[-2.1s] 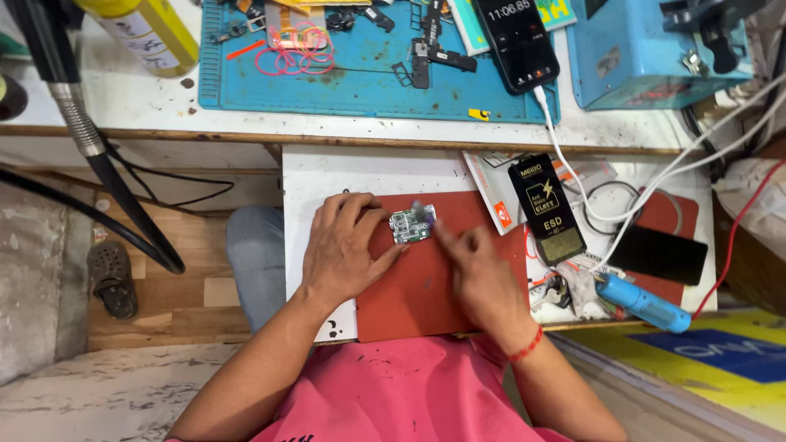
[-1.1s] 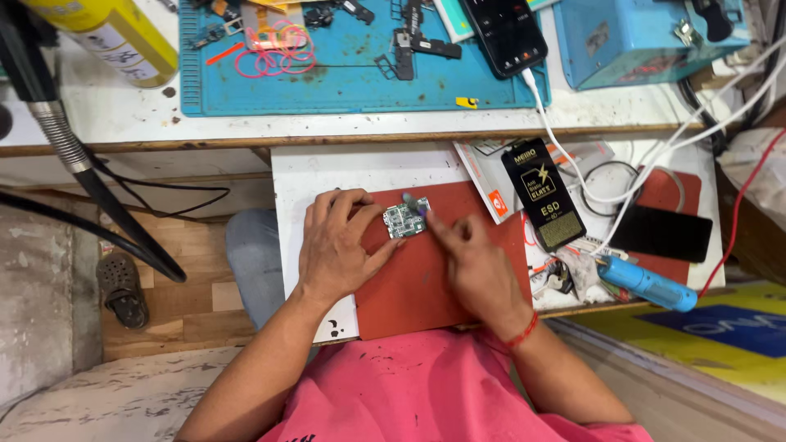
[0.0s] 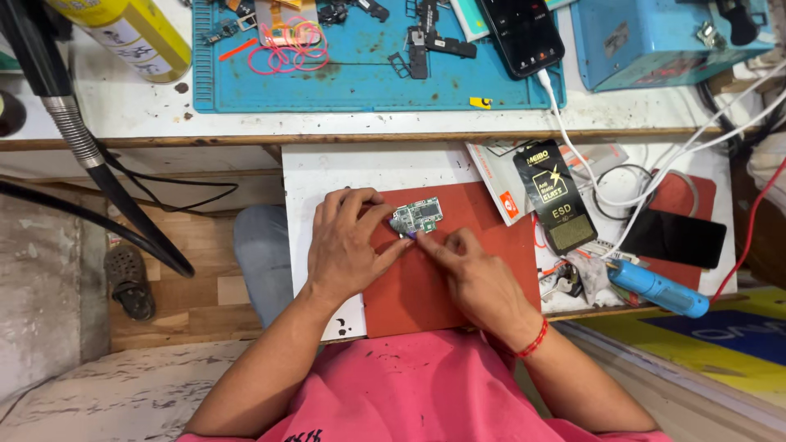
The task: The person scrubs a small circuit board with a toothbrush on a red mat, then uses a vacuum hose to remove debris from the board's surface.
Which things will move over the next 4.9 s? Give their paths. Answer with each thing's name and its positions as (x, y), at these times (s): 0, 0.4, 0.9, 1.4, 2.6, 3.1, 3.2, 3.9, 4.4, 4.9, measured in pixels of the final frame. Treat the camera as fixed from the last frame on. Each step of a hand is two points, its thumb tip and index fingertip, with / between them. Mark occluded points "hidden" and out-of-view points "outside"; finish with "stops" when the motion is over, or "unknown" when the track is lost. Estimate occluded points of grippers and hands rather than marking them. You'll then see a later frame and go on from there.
purple toothbrush: (419, 236) (433, 214) (435, 215) (426, 223) (437, 202) (447, 229) (449, 217) (382, 240) (400, 264) (388, 244)
left hand: (405, 246)/(389, 211) (407, 245)/(389, 212) (409, 243)/(392, 209) (410, 235)/(393, 202) (411, 235)/(395, 202) (408, 231)/(395, 198) (408, 234)/(394, 201) (385, 235)/(400, 240) (377, 287)/(390, 260) (368, 264)/(385, 227)
right hand: (451, 261)/(420, 232) (463, 248)/(438, 217) (462, 248)/(437, 217) (463, 253)/(430, 226) (458, 237)/(440, 206) (460, 250)/(448, 220) (461, 243)/(449, 212) (410, 256)/(413, 227) (455, 244)/(420, 228) (426, 230)/(423, 188)

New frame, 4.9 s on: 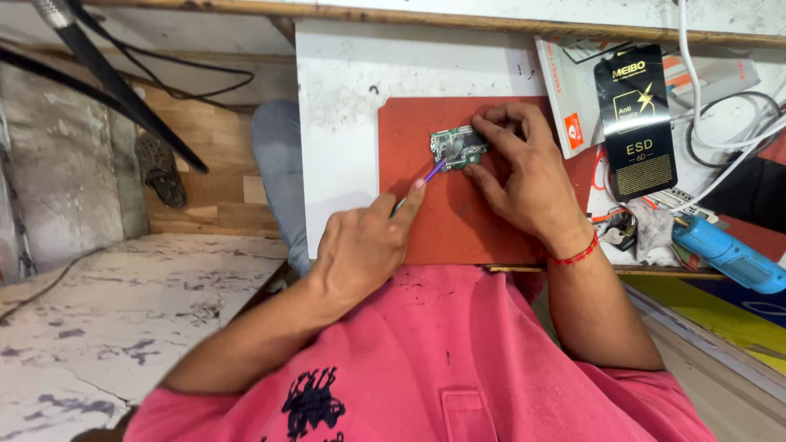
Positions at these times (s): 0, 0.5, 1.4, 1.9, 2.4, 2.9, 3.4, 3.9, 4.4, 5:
purple toothbrush: (425, 179) (427, 179) (398, 154) (411, 161) (400, 148) (407, 155) (393, 137) (408, 140) (396, 141) (421, 169)
small green circuit board: (458, 146) (451, 137) (437, 132) (448, 131) (441, 135) (434, 125) (438, 120) (441, 125) (439, 130) (440, 133)
left hand: (399, 199)/(425, 158) (393, 202)/(413, 168) (382, 206)/(392, 162) (397, 212)/(407, 174) (391, 205)/(402, 162) (395, 194)/(409, 154) (385, 200)/(399, 159) (398, 196)/(411, 157) (393, 193)/(404, 158) (403, 202)/(416, 166)
right hand: (472, 167)/(478, 114) (460, 167)/(476, 122) (451, 152)/(454, 115) (461, 152)/(459, 112) (461, 151)/(462, 113) (456, 151)/(459, 106) (461, 142)/(458, 102) (466, 134)/(461, 102) (463, 143)/(457, 109) (466, 142)/(461, 106)

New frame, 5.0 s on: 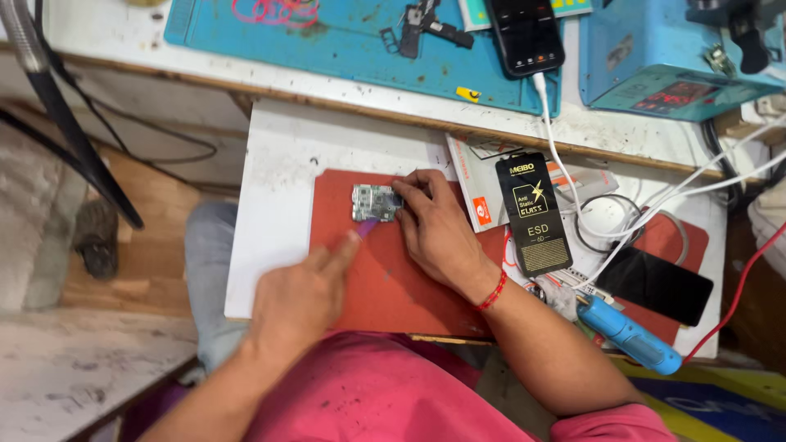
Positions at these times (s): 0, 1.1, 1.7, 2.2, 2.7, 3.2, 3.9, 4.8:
purple toothbrush: (360, 233) (357, 225) (352, 221) (340, 212) (344, 212) (344, 209) (349, 225) (359, 232)
left hand: (342, 263)/(355, 231) (334, 259)/(349, 224) (333, 261)/(348, 228) (323, 261)/(340, 230) (332, 257)/(346, 227) (332, 257)/(347, 226) (334, 263)/(348, 233) (330, 257)/(347, 225)

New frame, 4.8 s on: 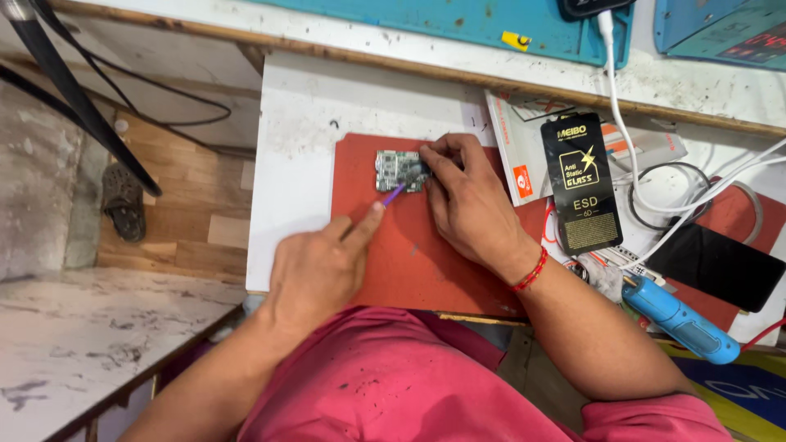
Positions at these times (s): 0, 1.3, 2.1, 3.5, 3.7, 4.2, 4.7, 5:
purple toothbrush: (384, 203) (387, 201) (365, 173) (366, 186) (370, 199) (376, 207) (466, 182) (438, 173)
small green circuit board: (402, 171) (405, 168) (405, 168) (399, 168) (399, 169) (397, 167) (404, 161) (416, 163)
left hand: (354, 229)/(372, 195) (357, 237)/(376, 202) (356, 230)/(373, 197) (346, 240)/(366, 204) (347, 238)/(370, 201) (354, 234)/(365, 220) (389, 191)/(380, 143) (406, 190)/(396, 147)
right hand: (430, 180)/(423, 147) (435, 179)/(424, 147) (439, 181)/(425, 150) (432, 175)/(425, 145) (432, 174)/(426, 147) (389, 223)/(381, 205) (470, 213)/(470, 173) (452, 210)/(440, 166)

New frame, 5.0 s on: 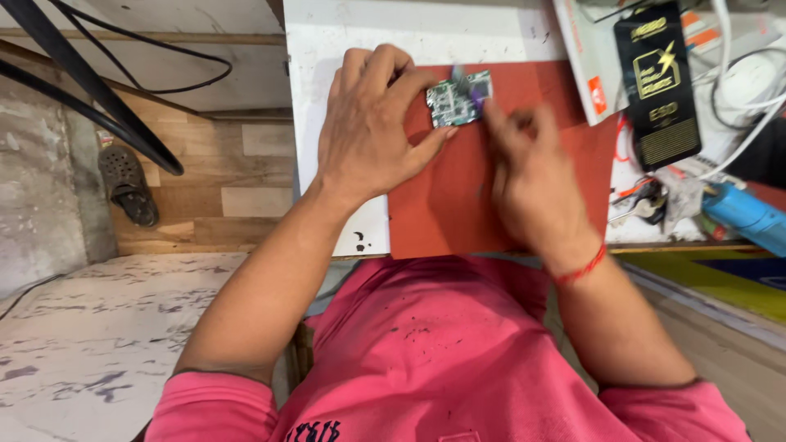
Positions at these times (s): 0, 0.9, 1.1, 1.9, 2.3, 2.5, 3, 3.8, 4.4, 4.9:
purple toothbrush: (484, 107) (460, 124) (457, 127) (497, 105) (483, 123) (460, 128) (470, 118) (489, 140) (526, 105) (472, 131)
left hand: (448, 133)/(431, 83) (443, 126)/(424, 61) (445, 130)/(431, 83) (451, 132)/(424, 93) (453, 132)/(423, 94) (449, 131)/(423, 92) (449, 133)/(419, 93) (449, 137)/(419, 95) (445, 129)/(418, 87) (448, 131)/(421, 83)
right hand: (504, 148)/(486, 98) (497, 162)/(465, 116) (499, 175)/(465, 126) (518, 144)/(500, 96) (521, 167)/(491, 118) (498, 174)/(468, 126) (506, 156)/(477, 118) (520, 177)/(491, 128) (540, 150)/(527, 108) (510, 161)/(479, 113)

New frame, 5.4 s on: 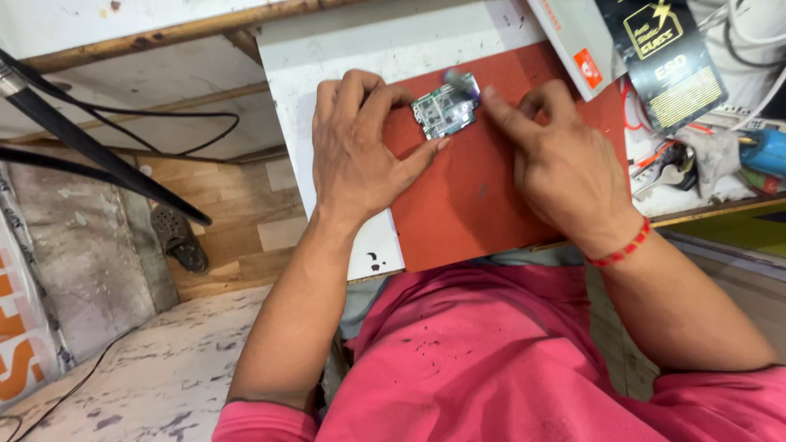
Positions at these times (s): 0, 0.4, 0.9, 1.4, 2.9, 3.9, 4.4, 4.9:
purple toothbrush: (483, 97) (453, 127) (463, 129) (471, 139) (477, 98) (489, 95) (472, 109) (466, 137)
left hand: (440, 145)/(405, 106) (436, 141)/(407, 103) (438, 141)/(406, 100) (434, 147)/(402, 95) (447, 156)/(404, 111) (439, 148)/(406, 109) (445, 147)/(407, 108) (432, 159)/(407, 113)
right hand: (524, 144)/(485, 101) (501, 165)/(458, 129) (515, 171)/(473, 134) (509, 165)/(465, 124) (519, 136)/(476, 91) (526, 140)/(489, 93) (518, 150)/(468, 112) (520, 172)/(464, 131)

